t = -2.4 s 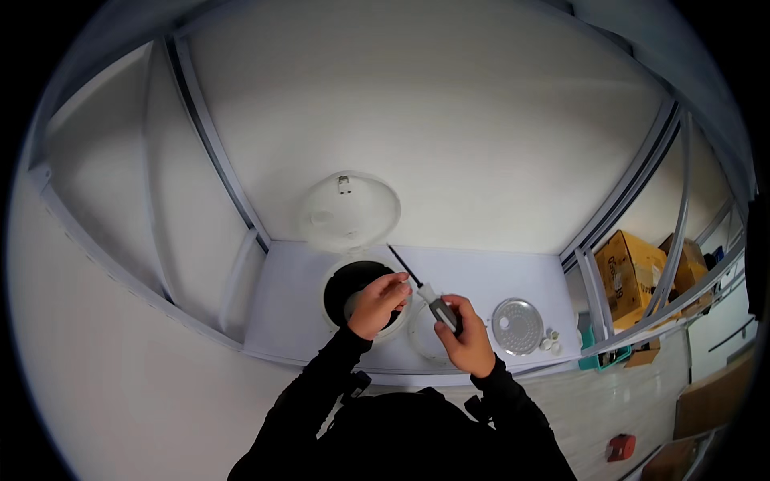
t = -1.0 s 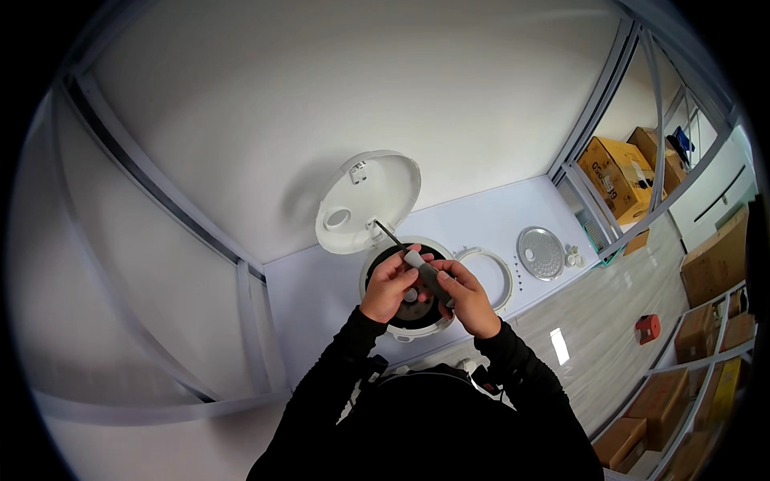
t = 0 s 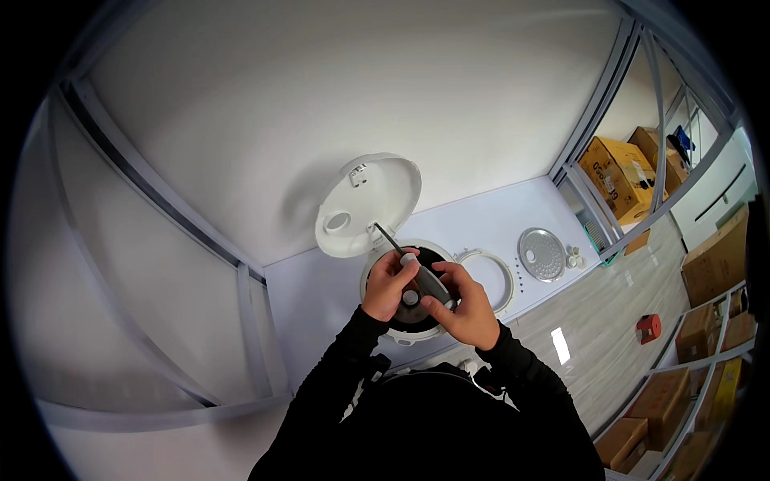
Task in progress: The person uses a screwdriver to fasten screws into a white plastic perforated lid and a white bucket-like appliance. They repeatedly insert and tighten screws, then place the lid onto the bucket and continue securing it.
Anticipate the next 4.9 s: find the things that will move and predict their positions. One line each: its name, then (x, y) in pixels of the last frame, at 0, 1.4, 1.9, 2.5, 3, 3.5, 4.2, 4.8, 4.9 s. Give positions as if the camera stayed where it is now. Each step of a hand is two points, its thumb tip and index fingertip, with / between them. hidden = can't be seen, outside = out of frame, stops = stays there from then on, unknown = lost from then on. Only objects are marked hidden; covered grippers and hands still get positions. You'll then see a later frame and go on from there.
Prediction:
grey-handled screwdriver: (410, 262) (415, 262) (414, 264) (419, 266) (444, 274) (553, 228) (544, 239) (545, 233) (547, 229)
left hand: (409, 265)/(414, 250) (409, 259)/(416, 249) (406, 260)/(414, 249) (400, 261)/(402, 240) (436, 282)/(434, 253) (523, 277)/(519, 249) (530, 281)/(515, 279) (535, 274)/(518, 277) (535, 272)/(519, 273)
right hand: (429, 296)/(435, 265) (435, 287)/(438, 267) (428, 298)/(435, 269) (440, 298)/(443, 270) (459, 304)/(460, 280) (559, 251)/(559, 239) (554, 255)/(551, 246) (553, 249)/(550, 245) (553, 247)/(551, 243)

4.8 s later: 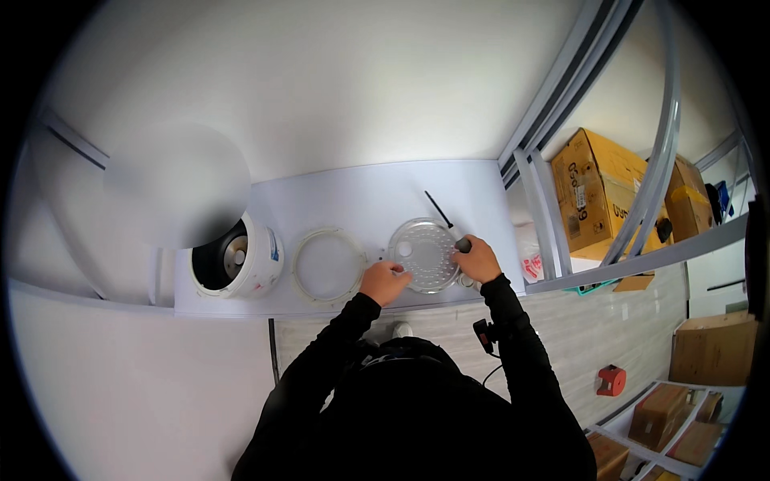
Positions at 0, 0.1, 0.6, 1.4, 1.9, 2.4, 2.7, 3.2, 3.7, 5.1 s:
grey-handled screwdriver: (454, 230) (457, 226) (428, 216) (353, 247) (356, 237) (355, 236) (355, 235) (349, 253) (355, 254) (438, 243)
round perforated metal plate: (423, 255) (422, 253) (388, 243) (325, 269) (325, 263) stops
left hand: (410, 275)/(398, 271) (409, 273)/(398, 268) (369, 266)/(357, 248) (320, 293)/(302, 275) (321, 288)/(302, 267) (321, 290)/(301, 269) (322, 289)/(302, 268) (322, 290)/(300, 270) (326, 292)/(304, 271) (386, 255)/(384, 248)
right hand: (455, 253)/(459, 247) (456, 251)/(461, 245) (425, 242)/(430, 235) (360, 268)/(364, 257) (360, 262)/(362, 250) (358, 261)/(360, 248) (359, 258)/(361, 246) (359, 270)/(361, 252) (371, 269)/(369, 253) (439, 265)/(445, 249)

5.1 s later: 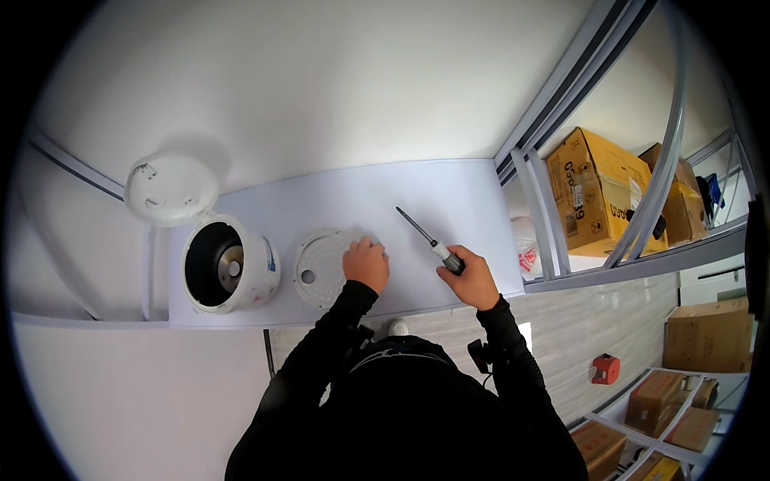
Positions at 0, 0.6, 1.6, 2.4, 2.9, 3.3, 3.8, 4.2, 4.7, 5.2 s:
grey-handled screwdriver: (438, 247) (427, 245) (344, 324) (329, 351) (343, 351) (347, 350) (343, 322) (315, 287) (293, 271) (286, 267)
small dark screw: hidden (371, 257) (301, 302) (292, 318) (307, 329) (314, 329) (305, 309) (284, 285) (273, 287) hidden
left hand: (384, 259)/(382, 252) (382, 253)/(379, 252) (295, 301)/(302, 299) (287, 320)/(293, 317) (304, 331)/(308, 327) (310, 331)/(314, 328) (316, 304)/(308, 286) (315, 290)/(302, 271) stops
right hand: (439, 269)/(446, 253) (432, 267)/(435, 249) (356, 339)/(355, 323) (356, 369)/(353, 348) (372, 359)/(379, 340) (375, 358)/(384, 340) (365, 334)/(376, 316) (327, 293)/(335, 274) (294, 275)/(294, 251) (284, 273)/(282, 250)

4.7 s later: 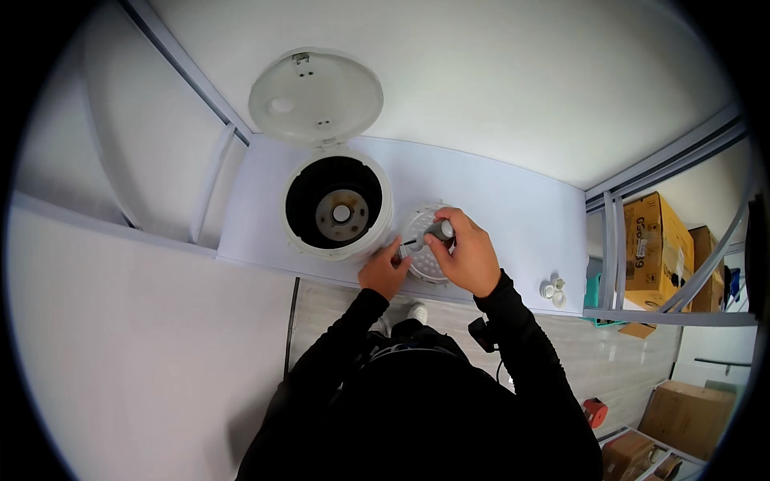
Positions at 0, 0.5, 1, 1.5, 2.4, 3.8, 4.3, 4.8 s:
grey-handled screwdriver: (431, 236) (421, 229) (415, 226) (414, 227) (408, 232) (407, 232) (450, 235) (487, 288)
left hand: (409, 261)/(398, 239) (410, 262)/(400, 241) (411, 263)/(401, 242) (411, 263)/(400, 241) (412, 262)/(401, 242) (413, 260)/(402, 239) (413, 262)/(403, 240) (444, 275)/(444, 264)
right hand: (429, 240)/(438, 216) (416, 234)/(422, 210) (406, 231)/(423, 206) (408, 234)/(420, 209) (396, 234)/(413, 215) (414, 234)/(411, 217) (472, 230)/(482, 219) (504, 323)/(504, 297)

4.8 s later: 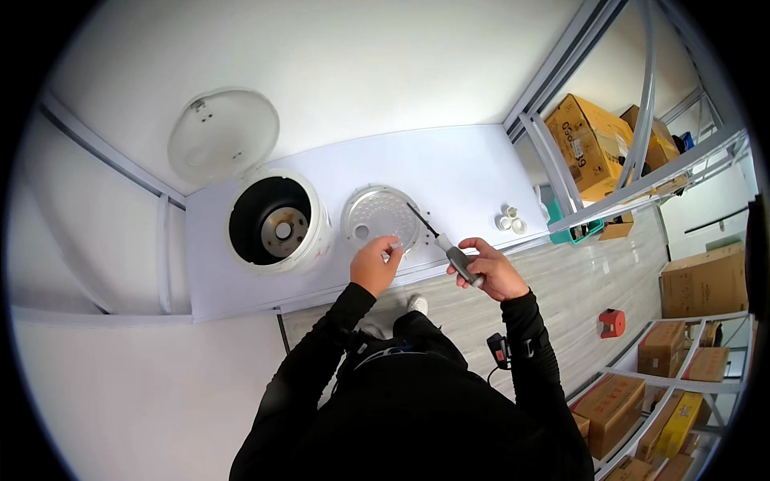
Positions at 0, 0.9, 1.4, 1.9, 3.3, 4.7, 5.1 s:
grey-handled screwdriver: (442, 242) (486, 205) (482, 202) (464, 213) (470, 219) (454, 191) (446, 188)
small dark screw: hidden (419, 217) (412, 204) (402, 213) (414, 231) (423, 196) (418, 195)
left hand: (399, 249)/(395, 240) (416, 226)/(416, 225) (410, 205)/(411, 205) (397, 218)/(397, 214) (406, 231)/(408, 231) (415, 223)/(404, 206) (416, 224)/(406, 206)
right hand: (471, 266)/(462, 244) (498, 227)/(496, 207) (495, 219)/(492, 203) (482, 224)/(475, 211) (490, 226)/(479, 212) (469, 192)/(474, 178) (456, 187)/(461, 173)

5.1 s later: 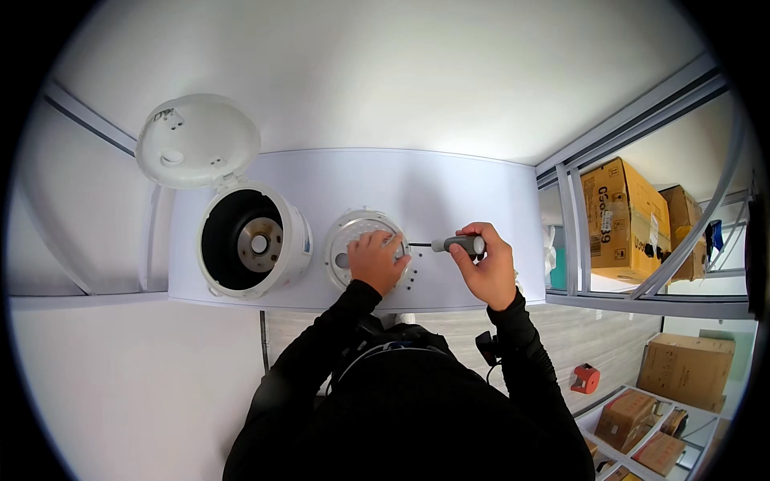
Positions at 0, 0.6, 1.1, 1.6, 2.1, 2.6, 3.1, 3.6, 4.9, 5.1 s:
grey-handled screwdriver: (442, 244) (432, 244) (429, 241) (419, 233) (414, 239) (413, 240) (411, 238) (410, 241) (412, 234) (414, 234)
right hand: (453, 247)/(464, 232) (441, 245)/(450, 228) (432, 241)/(441, 222) (416, 233)/(426, 212) (420, 233)/(431, 219) (415, 228)/(426, 216) (406, 230)/(419, 217) (416, 238)/(422, 218) stops

